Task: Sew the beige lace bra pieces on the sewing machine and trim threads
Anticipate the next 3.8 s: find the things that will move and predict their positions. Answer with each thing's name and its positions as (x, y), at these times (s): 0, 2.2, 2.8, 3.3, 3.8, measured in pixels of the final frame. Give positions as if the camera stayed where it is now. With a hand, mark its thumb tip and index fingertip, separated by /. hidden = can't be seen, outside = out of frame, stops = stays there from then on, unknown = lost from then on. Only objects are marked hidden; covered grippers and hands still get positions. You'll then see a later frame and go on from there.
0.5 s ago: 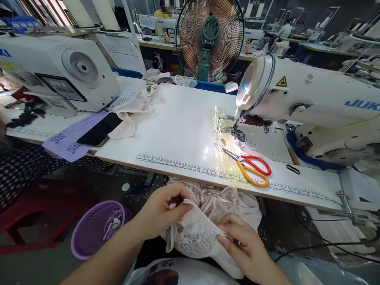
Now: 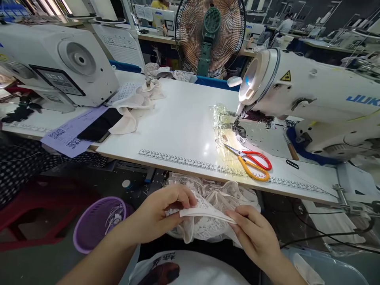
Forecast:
beige lace bra: (205, 222) (231, 224) (224, 227) (204, 234) (212, 238)
right hand: (236, 223)/(224, 212) (288, 283)/(270, 284) outside (235, 251)/(225, 254) (232, 240)/(226, 245)

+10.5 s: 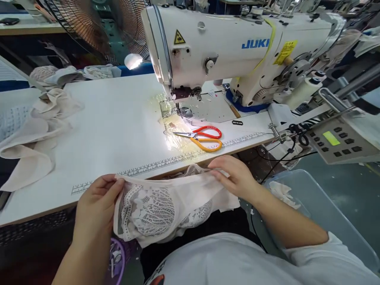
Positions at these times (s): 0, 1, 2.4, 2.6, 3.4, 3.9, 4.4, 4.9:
beige lace bra: (169, 206) (144, 218) (156, 233) (159, 232) (156, 219) (164, 228) stops
left hand: (131, 180)/(117, 179) (115, 202)/(109, 202) (129, 211)/(127, 216) (126, 212)/(127, 197) unknown
right hand: (210, 172)/(207, 170) (163, 214)/(166, 205) (184, 216)/(181, 220) (185, 211)/(182, 214) (183, 206)/(180, 209) (192, 206)/(188, 211) stops

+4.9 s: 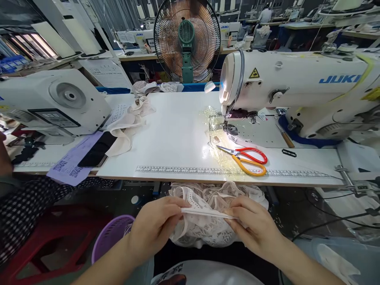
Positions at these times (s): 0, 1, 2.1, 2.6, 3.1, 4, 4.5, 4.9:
beige lace bra: (205, 223) (219, 232) (204, 228) (200, 234) (199, 234) (197, 231) (190, 225) (193, 220)
scissors with red and orange handles: (243, 158) (243, 158) (246, 182) (240, 214) (238, 216) (236, 204) (223, 220) (221, 219)
left hand: (176, 212)/(184, 217) (212, 197)/(214, 183) (201, 194)/(192, 208) (200, 199)/(191, 209) (199, 198)/(190, 207) (191, 198)/(187, 211) (176, 199)/(174, 196) (177, 197)/(174, 193)
right hand: (231, 218)/(226, 220) (214, 195)/(214, 199) (237, 195)/(242, 184) (237, 261)/(237, 220) (223, 231)/(240, 219) (213, 221)/(225, 205) (214, 222)/(222, 221) (224, 223)/(236, 222)

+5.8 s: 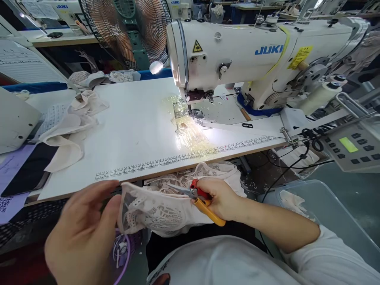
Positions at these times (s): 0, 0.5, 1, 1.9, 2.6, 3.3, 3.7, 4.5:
beige lace bra: (163, 212) (180, 214) (178, 207) (179, 204) (173, 209) stops
scissors with red and orange handles: (199, 199) (196, 196) (214, 192) (222, 183) (205, 199) (208, 196) (214, 182) (217, 176)
right hand: (192, 201)/(207, 201) (197, 199)/(205, 199) (216, 192)/(214, 190) (214, 191)/(223, 185) (208, 196)/(210, 196) (213, 195)/(210, 194) (214, 189)/(215, 184) (209, 184)/(218, 179)

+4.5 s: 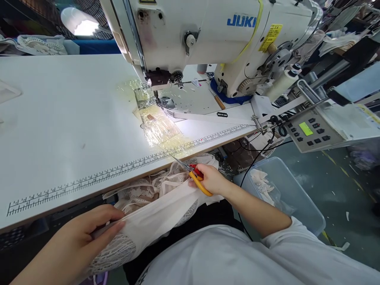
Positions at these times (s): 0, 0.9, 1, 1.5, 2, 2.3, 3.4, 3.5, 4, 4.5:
beige lace bra: (145, 225) (142, 255) (142, 275) (161, 230) (161, 226) (165, 227) (167, 226) stops
scissors with red and orange handles: (195, 175) (215, 193) (224, 202) (212, 194) (206, 194) (209, 192) (218, 190) (217, 189) (218, 192) (217, 187)
left hand: (124, 222)/(124, 224) (120, 250)/(117, 266) (124, 258)/(119, 274) (144, 224)/(146, 227) (141, 223)/(143, 225) (141, 232)/(144, 237) (145, 228)/(147, 228) (145, 229)/(147, 229) (142, 238)/(148, 237) (142, 237)/(149, 237)
right hand: (188, 185)/(196, 178) (203, 200)/(212, 199) (209, 207)/(217, 208) (204, 197)/(210, 198) (204, 195)/(205, 196) (202, 197)/(207, 195) (204, 198)/(207, 193) (203, 197)/(207, 192) (204, 198)/(208, 195) (205, 197)/(207, 190)

